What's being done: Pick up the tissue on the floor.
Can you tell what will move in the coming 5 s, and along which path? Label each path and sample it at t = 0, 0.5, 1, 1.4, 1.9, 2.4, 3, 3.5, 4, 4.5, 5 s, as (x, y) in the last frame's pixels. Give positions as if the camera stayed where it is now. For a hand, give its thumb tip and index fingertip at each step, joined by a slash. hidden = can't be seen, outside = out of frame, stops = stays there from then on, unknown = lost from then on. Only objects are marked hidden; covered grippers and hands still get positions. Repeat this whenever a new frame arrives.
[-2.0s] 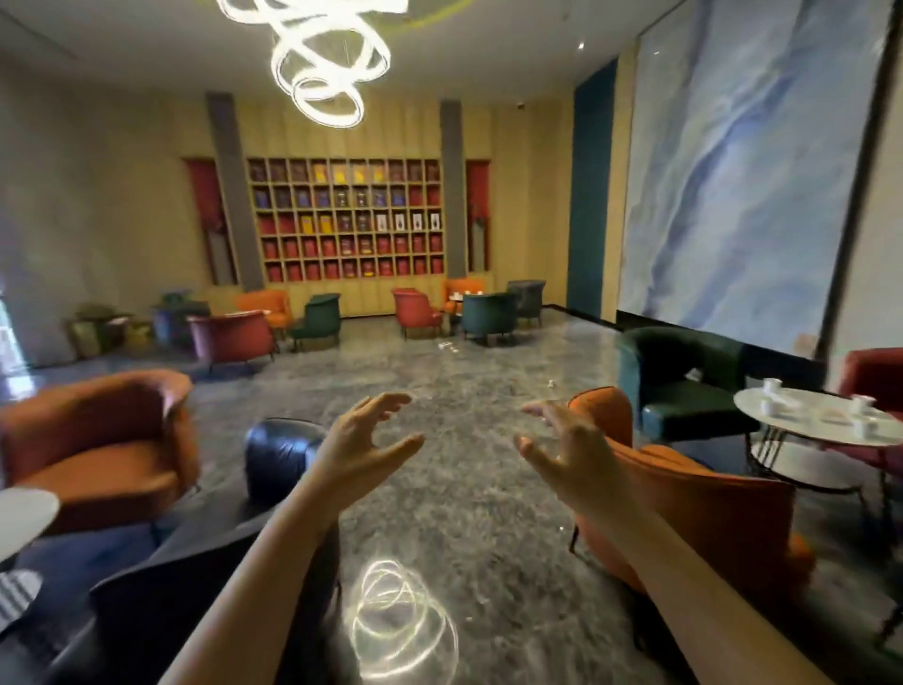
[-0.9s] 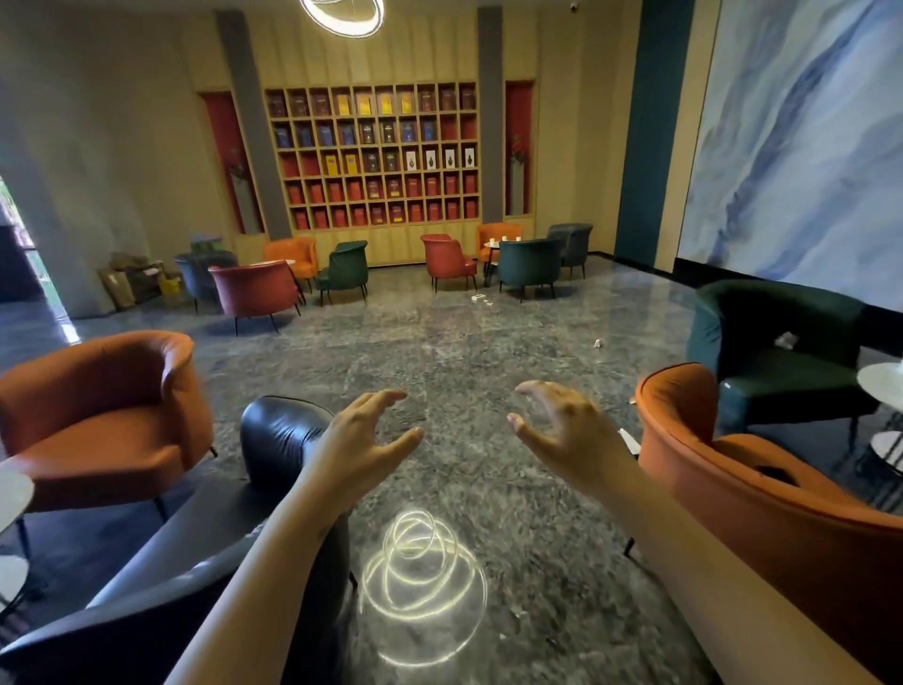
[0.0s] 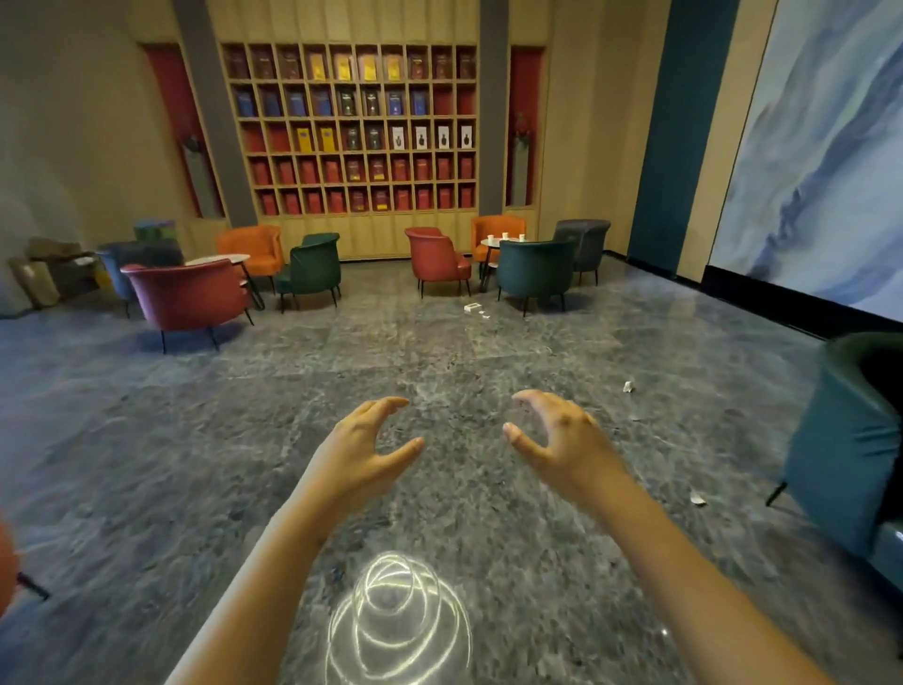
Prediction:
left hand: (424, 438)/(411, 396) (453, 276)/(446, 263) (455, 236)/(451, 229) (459, 221)/(457, 216) (466, 212)/(464, 208) (470, 208)/(470, 204) (481, 234)/(481, 232) (483, 288)/(483, 286) (482, 307)/(482, 305) stops
right hand: (502, 424)/(510, 396) (482, 278)/(487, 271) (474, 236)/(477, 233) (477, 222)/(480, 219) (481, 213)/(483, 211) (482, 210)/(484, 208) (489, 235)/(490, 234) (488, 288)/(490, 288) (485, 310)/(487, 310) stops

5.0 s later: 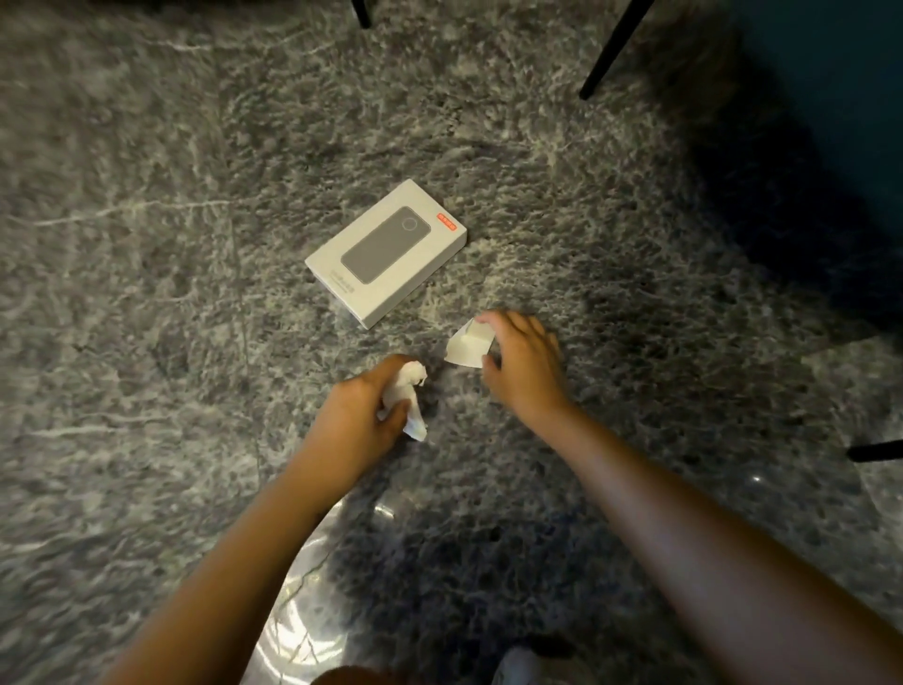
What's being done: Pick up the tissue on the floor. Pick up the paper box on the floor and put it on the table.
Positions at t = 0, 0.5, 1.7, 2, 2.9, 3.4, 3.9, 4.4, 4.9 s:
crumpled white tissue: (408, 395) (376, 389) (339, 379) (274, 373) (200, 323) hidden hidden hidden hidden
flat white tissue scrap: (470, 343) (469, 351) (363, 400) (302, 392) (253, 343) hidden hidden hidden hidden
white paper box: (387, 250) (387, 250) (387, 250) (387, 250) (320, 252) hidden hidden hidden hidden
left hand: (402, 397)/(417, 360) (374, 387)/(379, 346) (346, 388)/(346, 347) (278, 385)/(275, 343) (216, 334)/(201, 297) unknown
right hand: (487, 355)/(475, 319) (470, 344)/(479, 320) (361, 367)/(369, 354) (366, 328)/(361, 268) (286, 297)/(320, 172) unknown

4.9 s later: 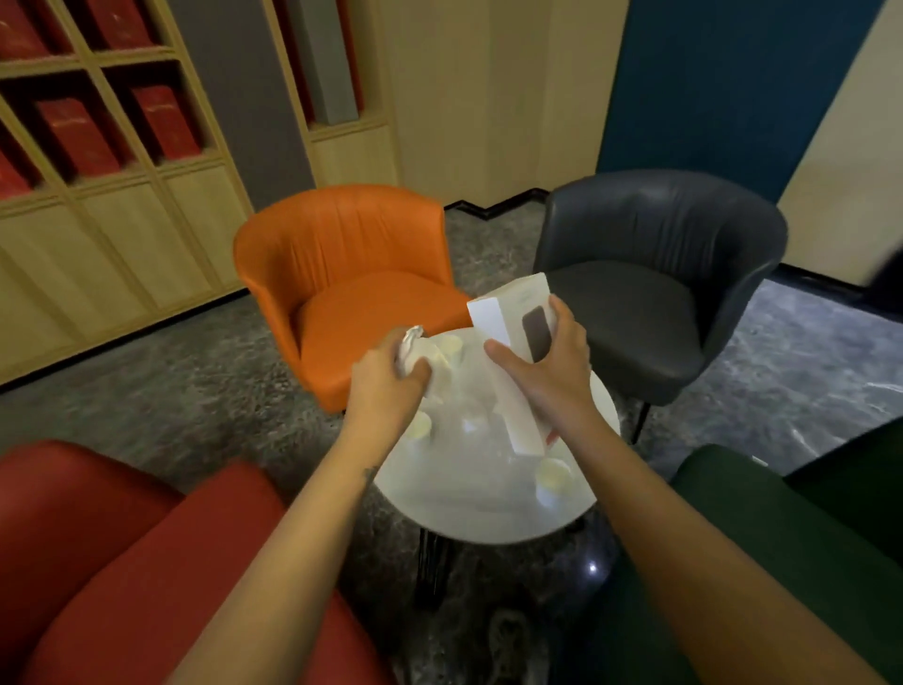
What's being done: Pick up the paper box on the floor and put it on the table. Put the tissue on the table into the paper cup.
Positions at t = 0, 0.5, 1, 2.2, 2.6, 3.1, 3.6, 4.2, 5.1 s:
crumpled white tissue: (411, 345) (490, 327) (483, 403) (439, 383) (451, 378) (423, 385) (415, 390) (430, 382) (434, 387)
flat white tissue scrap: (432, 366) (501, 341) (491, 414) (450, 392) hidden hidden hidden hidden hidden
white paper box: (518, 356) (570, 356) (575, 412) (578, 426) stops
large crumpled white tissue: (474, 424) (474, 424) (474, 424) (471, 409) (465, 380) (438, 395) (425, 404) (436, 399) (441, 396)
white paper cup: (419, 428) (419, 428) (419, 428) (419, 428) (419, 428) (419, 428) (419, 428) (417, 425) (433, 400)
left hand: (418, 360)/(420, 328) (496, 326)/(493, 317) (484, 406)/(488, 397) (442, 383)/(443, 373) (458, 373)/(459, 369) (420, 385)/(420, 380) (400, 409)/(396, 392) (432, 434)/(409, 408) (445, 406)/(430, 388)
right hand: (482, 338)/(551, 290) (547, 341)/(596, 327) (550, 411)/(590, 390) (477, 403)/(475, 401) (458, 391)/(457, 384) (427, 391)/(430, 384) (418, 400)/(425, 393) (429, 390)/(438, 384) (435, 393)/(439, 381)

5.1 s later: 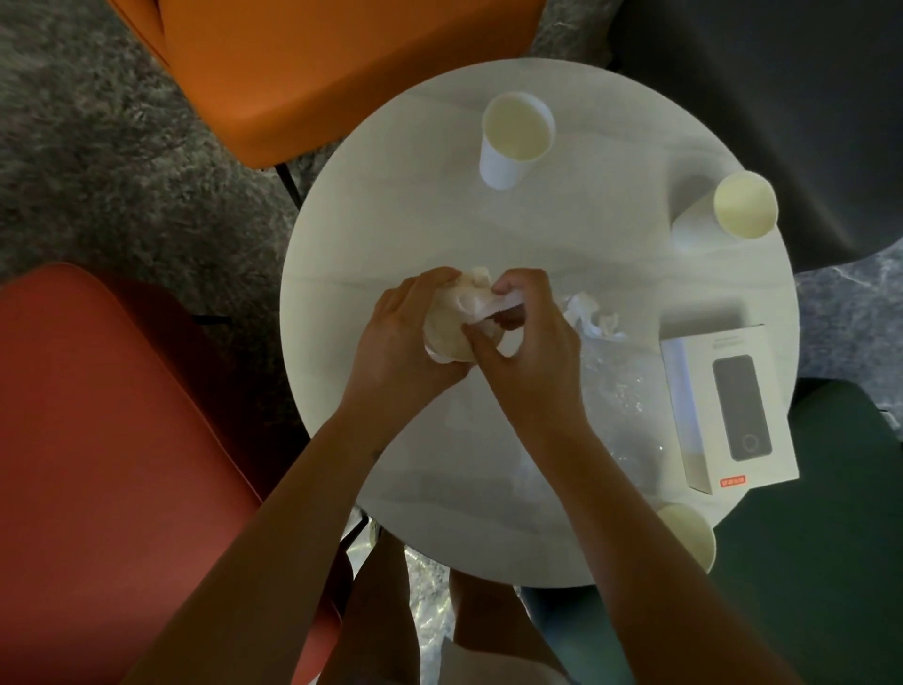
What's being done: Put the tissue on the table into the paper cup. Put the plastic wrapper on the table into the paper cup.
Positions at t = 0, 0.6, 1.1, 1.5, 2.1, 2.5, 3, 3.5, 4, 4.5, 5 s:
crumpled white tissue: (468, 299) (483, 313) (512, 308) hidden hidden hidden hidden hidden hidden hidden hidden
large crumpled white tissue: (477, 306) (483, 313) (512, 308) hidden hidden hidden hidden hidden hidden hidden hidden
small twisted white tissue: (593, 318) (593, 318) (567, 325) (535, 321) (497, 345) (515, 357) (515, 357) (515, 357) (515, 357) hidden hidden
clear plastic wrapper: (618, 410) (618, 410) (618, 410) (618, 410) (618, 410) (603, 416) (701, 428) (703, 421) (718, 403) (673, 385) (550, 341)
white paper cup: (457, 325) (484, 314) (514, 308) (517, 303) (492, 347) (507, 356) stops
left hand: (484, 346)/(454, 279) (506, 350)/(475, 271) (529, 345)/(505, 267) (532, 332)/(514, 263) (510, 383)/(484, 297) (539, 376)/(521, 290) (654, 406)/(664, 361) (626, 379)/(620, 371) (626, 372)/(654, 351) (611, 378)/(610, 343) (498, 329)/(494, 325)
right hand: (469, 318)/(487, 290) (580, 304)/(565, 293) (570, 326)/(567, 316) (521, 310)/(517, 310) (534, 411)/(597, 357) (546, 441)/(575, 396) (608, 395)/(645, 373) (613, 390)/(620, 382) (668, 367)/(633, 357) (621, 337)/(629, 329) (552, 323)/(539, 318)

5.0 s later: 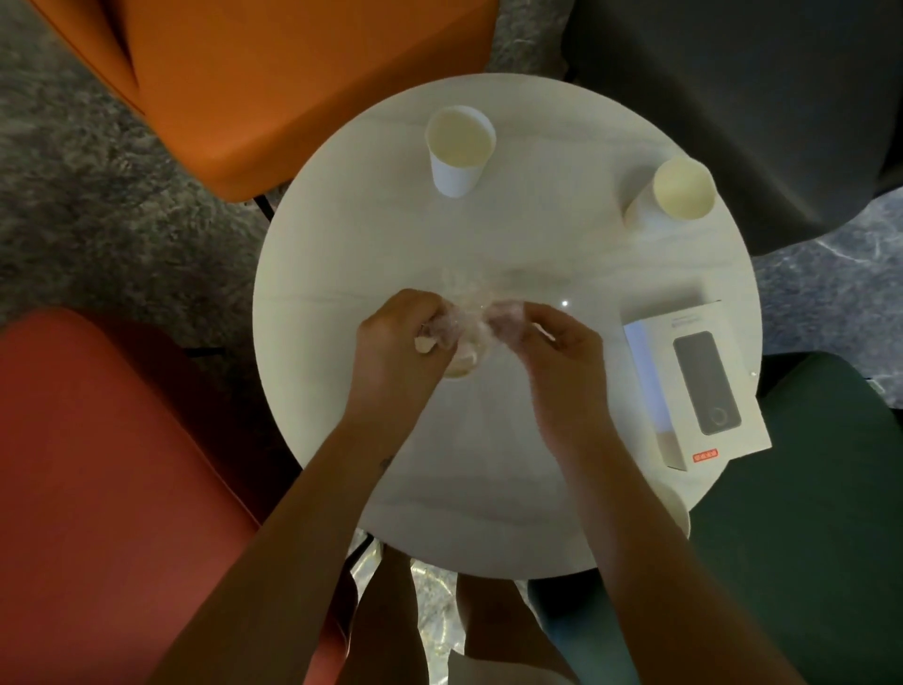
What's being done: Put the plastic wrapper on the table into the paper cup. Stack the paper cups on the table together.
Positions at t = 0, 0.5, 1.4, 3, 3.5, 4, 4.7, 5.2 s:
clear plastic wrapper: (468, 322) (444, 340) (454, 344) (426, 162) (516, 192) (594, 159) (626, 300) (648, 398)
white paper cup: (454, 350) (454, 350) (450, 345) (429, 162) (517, 194) (595, 162) (626, 300) (648, 399)
white paper cup: (460, 148) (460, 148) (460, 148) (470, 195) (511, 215) (589, 183) (617, 313) (640, 408)
white paper cup: (674, 195) (674, 195) (674, 195) (674, 195) (674, 195) (654, 207) (616, 320) (640, 413)
left hand: (450, 325)/(446, 322) (437, 370)/(430, 320) (429, 382)/(437, 328) (457, 200)/(403, 138) (548, 228)/(492, 161) (615, 202)/(582, 120) (641, 344)/(618, 254) (654, 446)/(650, 356)
right hand: (498, 314)/(486, 310) (466, 343)/(458, 343) (466, 371)/(442, 342) (423, 221)/(460, 167) (587, 238)/(667, 170) (614, 214)/(708, 164) (599, 322)/(698, 263) (668, 532)/(722, 494)

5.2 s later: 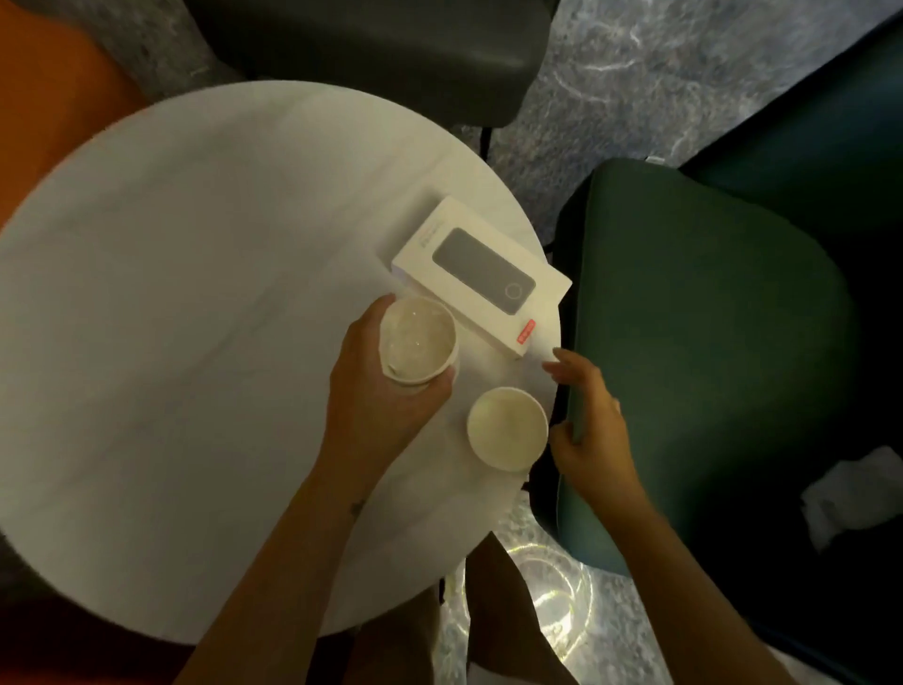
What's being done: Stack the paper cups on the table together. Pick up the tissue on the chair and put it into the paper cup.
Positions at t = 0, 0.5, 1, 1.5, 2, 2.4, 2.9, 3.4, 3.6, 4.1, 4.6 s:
clear plastic wrapper: (418, 339) (390, 333) (395, 365) (375, 405) (375, 405) hidden hidden hidden hidden hidden hidden
white paper cup: (418, 340) (391, 334) (395, 365) (375, 405) (375, 405) hidden hidden hidden hidden hidden hidden
white paper cup: (420, 352) (400, 348) (396, 382) (376, 409) (376, 409) hidden hidden hidden hidden hidden hidden
white paper cup: (422, 357) (409, 356) (396, 390) (378, 410) (378, 410) hidden hidden hidden hidden hidden hidden
white paper cup: (506, 429) (488, 407) (401, 398) (379, 412) (379, 412) hidden hidden hidden hidden hidden hidden
white napkin with a small print: (851, 496) (851, 496) (851, 496) (851, 496) (851, 496) (851, 496) (789, 499) (753, 511) (755, 505) (763, 477) (760, 407)
left hand: (457, 374)/(398, 300) (449, 367)/(372, 286) (436, 398)/(369, 305) (426, 434)/(347, 336) (745, 403)/(709, 311) outside (875, 517)/(852, 465) (833, 524)/(795, 480) (825, 515)/(805, 479) (815, 493)/(823, 462) (837, 415)/(887, 406)
right hand: (545, 423)/(546, 366) (452, 430)/(490, 371) (360, 390)/(387, 351) (399, 421)/(431, 345) (717, 413)/(754, 364) outside outside (857, 482)/(878, 482) (858, 484)/(878, 477) (836, 450)/(892, 460) (887, 386)/outside

